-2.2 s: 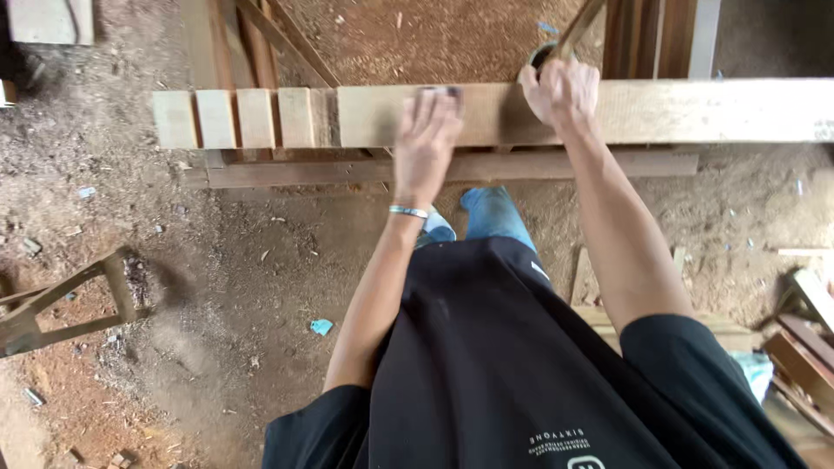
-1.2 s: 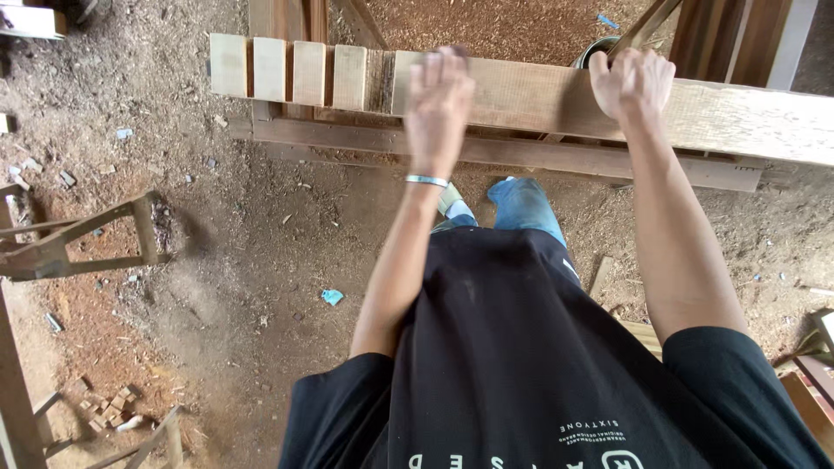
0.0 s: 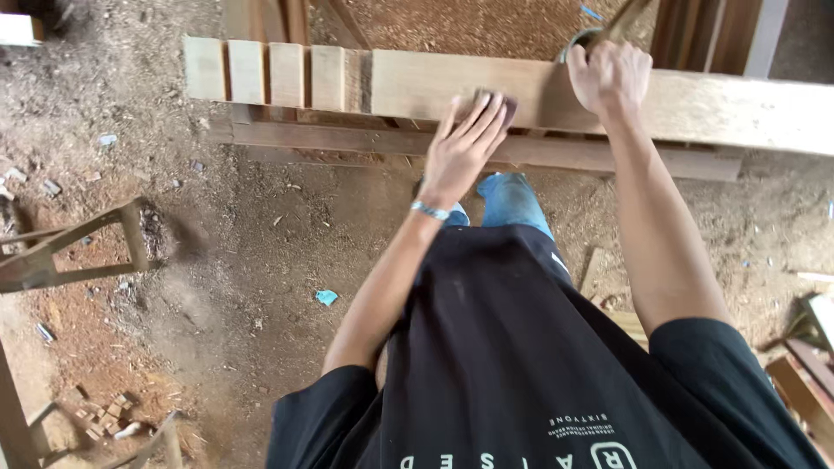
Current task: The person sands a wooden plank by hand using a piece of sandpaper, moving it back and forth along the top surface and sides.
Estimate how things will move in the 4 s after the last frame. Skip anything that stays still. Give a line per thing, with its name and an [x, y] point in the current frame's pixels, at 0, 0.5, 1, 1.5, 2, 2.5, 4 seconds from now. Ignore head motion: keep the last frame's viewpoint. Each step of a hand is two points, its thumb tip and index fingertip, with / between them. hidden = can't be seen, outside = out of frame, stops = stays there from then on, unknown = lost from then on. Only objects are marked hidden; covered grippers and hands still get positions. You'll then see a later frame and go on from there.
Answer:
dark brown sandpaper piece: [495, 109] [491, 112] [517, 110] [554, 97] [438, 77] [396, 83] [578, 113]
left hand: [482, 123]/[492, 102] [478, 124]/[489, 98] [514, 130]/[516, 104] [553, 122]/[563, 96] [465, 90]/[462, 74] [438, 101]/[408, 68] [586, 126]/[581, 96]
right hand: [581, 49]/[595, 79] [581, 52]/[597, 81] [611, 49]/[627, 57] [605, 49]/[615, 82] [662, 60]/[658, 44] [663, 51]/[662, 81] [674, 56]/[672, 88]

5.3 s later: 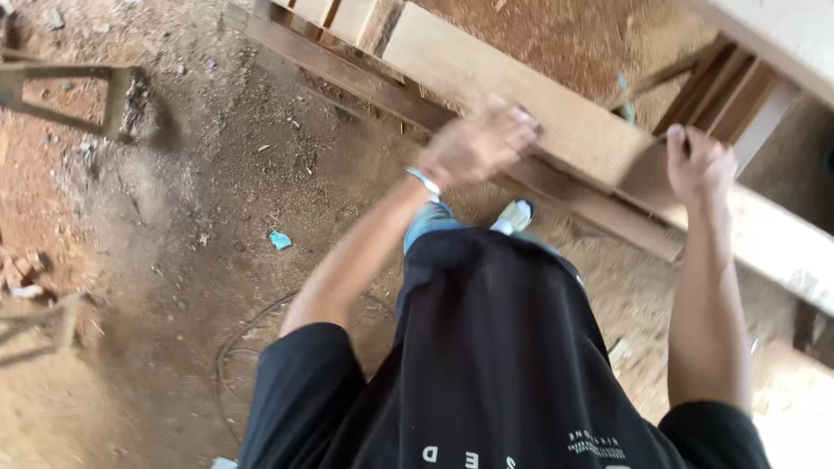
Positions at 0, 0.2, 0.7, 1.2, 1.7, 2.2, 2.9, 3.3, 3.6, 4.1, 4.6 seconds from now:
dark brown sandpaper piece: [521, 125] [410, 48] [460, 71] [554, 132] [538, 120] [543, 109] [517, 84] [491, 74] [470, 53] [512, 97] [484, 86]
left hand: [507, 139]/[525, 128] [436, 72]/[436, 46] [461, 96]/[472, 72] [550, 160]/[567, 130] [460, 57]/[466, 21] [451, 13]/[451, 14] [447, 1]/[449, 5] outside/[432, 1] [432, 3]/[430, 11] [455, 47]/[461, 3] [412, 80]/outside
right hand: [674, 130]/[674, 157] [663, 136]/[653, 153] [667, 128]/[647, 161] [664, 138]/[652, 154] [492, 121]/[545, 98] [491, 113]/[542, 89] [472, 98]/[520, 67] [464, 97]/[491, 64] [449, 91]/[466, 49] [489, 122]/[507, 91] [479, 109]/[494, 75]

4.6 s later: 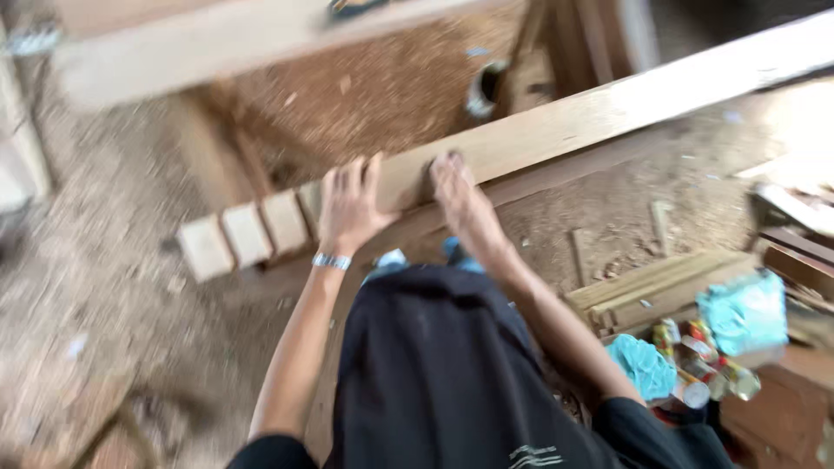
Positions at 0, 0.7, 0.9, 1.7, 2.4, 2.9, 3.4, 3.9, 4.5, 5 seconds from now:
dark brown sandpaper piece: [446, 171] [475, 160] [449, 193] [444, 183] [527, 158] [524, 167] [514, 171] [570, 146] [581, 128] [577, 115]
left hand: [399, 217]/[374, 153] [414, 211]/[405, 155] [413, 213]/[406, 153] [425, 214]/[409, 153] [429, 223]/[408, 157] [431, 222]/[409, 156] [431, 221]/[411, 156] [437, 221]/[410, 156] [414, 164]/[407, 162] [393, 158]/[389, 168]
right hand: [457, 186]/[446, 159] [459, 190]/[456, 160] [463, 212]/[450, 186] [451, 203]/[446, 172] [511, 180]/[509, 154] [523, 183]/[517, 158] [521, 193]/[507, 167] [564, 157]/[565, 133] [567, 148]/[571, 121] [564, 139]/[564, 109]

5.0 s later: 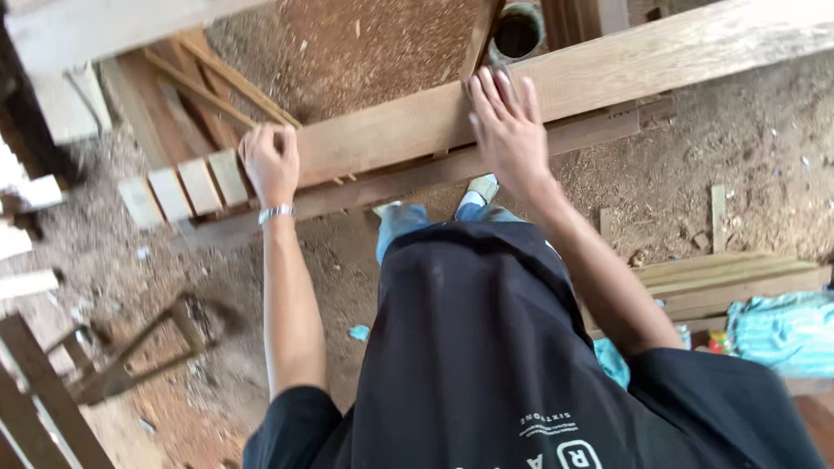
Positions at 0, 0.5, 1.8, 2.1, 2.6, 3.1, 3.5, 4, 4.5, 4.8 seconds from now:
dark brown sandpaper piece: [487, 90] [454, 114] [485, 126] [448, 118] [444, 124] [451, 132] [426, 125] [477, 100] [456, 89] [385, 151]
left hand: [288, 126]/[289, 136] [291, 126]/[291, 139] [284, 122]/[288, 137] [284, 124]/[290, 139] [286, 121]/[290, 139] [287, 125]/[291, 143] [285, 124]/[288, 141] [286, 124]/[290, 142] [276, 116]/[282, 134] [266, 121]/[275, 137]
right hand: [470, 120]/[471, 82] [441, 147]/[440, 107] [477, 154]/[472, 122] [441, 152]/[438, 116] [441, 155]/[435, 118] [456, 159]/[443, 123] [429, 159]/[421, 123] [461, 132]/[463, 95] [433, 124]/[436, 85] [401, 173]/[380, 143]

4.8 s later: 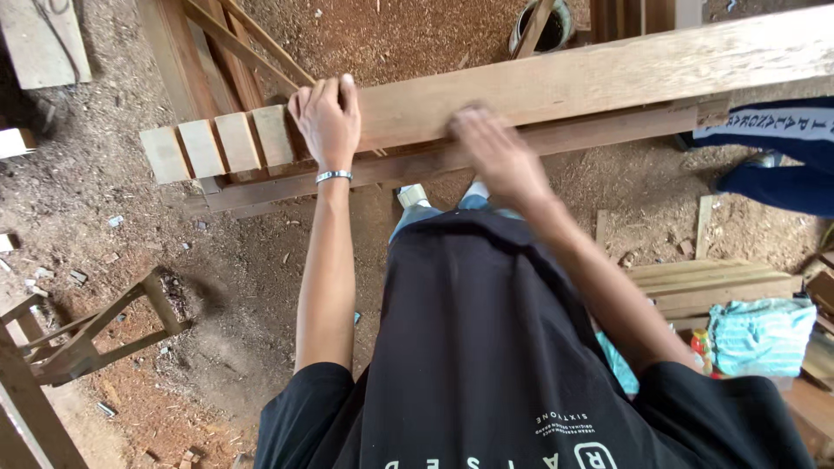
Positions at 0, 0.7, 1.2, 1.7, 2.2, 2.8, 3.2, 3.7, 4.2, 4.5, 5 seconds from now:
dark brown sandpaper piece: [470, 121] [532, 106] [448, 121] [450, 98] [448, 95] [506, 70] [486, 88] [414, 111] [464, 131] [418, 130] [483, 114]
left hand: [345, 74]/[345, 95] [340, 82]/[336, 96] [336, 84]/[333, 95] [333, 83]/[332, 95] [338, 84]/[336, 97] [336, 85]/[335, 99] [342, 89]/[340, 97] [416, 137]/[416, 100] [470, 153]/[475, 127] [438, 149]/[428, 125] [497, 128]/[484, 107]
right hand: [484, 147]/[466, 112] [518, 125]/[527, 92] [454, 145]/[450, 111] [456, 122]/[462, 90] [437, 124]/[441, 88] [485, 88]/[504, 55] [465, 109]/[478, 74] [427, 150]/[418, 114] [588, 32]/[586, 24] [579, 17]/[597, 55] outside/[590, 19]

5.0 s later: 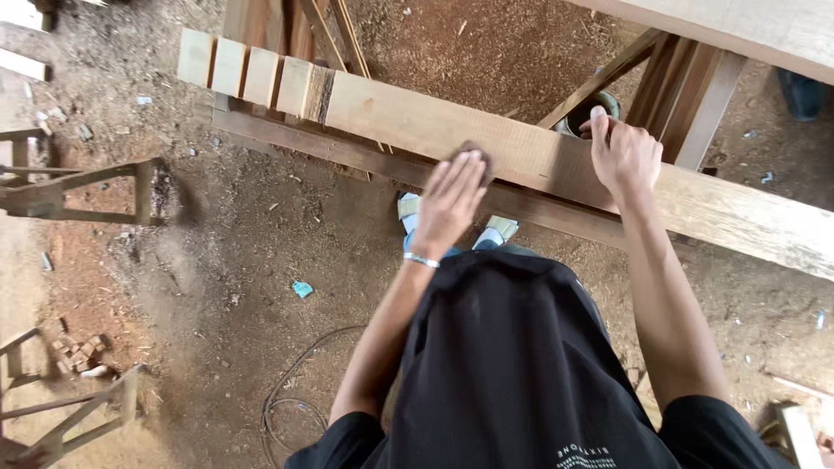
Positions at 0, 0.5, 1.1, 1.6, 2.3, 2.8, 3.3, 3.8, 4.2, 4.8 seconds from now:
dark brown sandpaper piece: [472, 162] [457, 148] [463, 140] [478, 131] [557, 174] [381, 100] [313, 104] [323, 90] [380, 130] [390, 114]
left hand: [478, 179]/[475, 157] [466, 166]/[454, 138] [468, 166]/[461, 136] [499, 154]/[490, 126] [548, 195]/[553, 168] [409, 112]/[395, 92] [339, 113]/[329, 90] [343, 110]/[334, 86] [392, 156]/[393, 133] [397, 140]/[395, 114]
right hand: [597, 108]/[589, 134] [580, 109]/[595, 160] [583, 102]/[598, 146] [583, 111]/[596, 156] [584, 116]/[592, 149] [566, 105]/[582, 139] [575, 104]/[594, 142] [577, 92]/[594, 129] [584, 111]/[598, 145] [585, 97]/[594, 121]

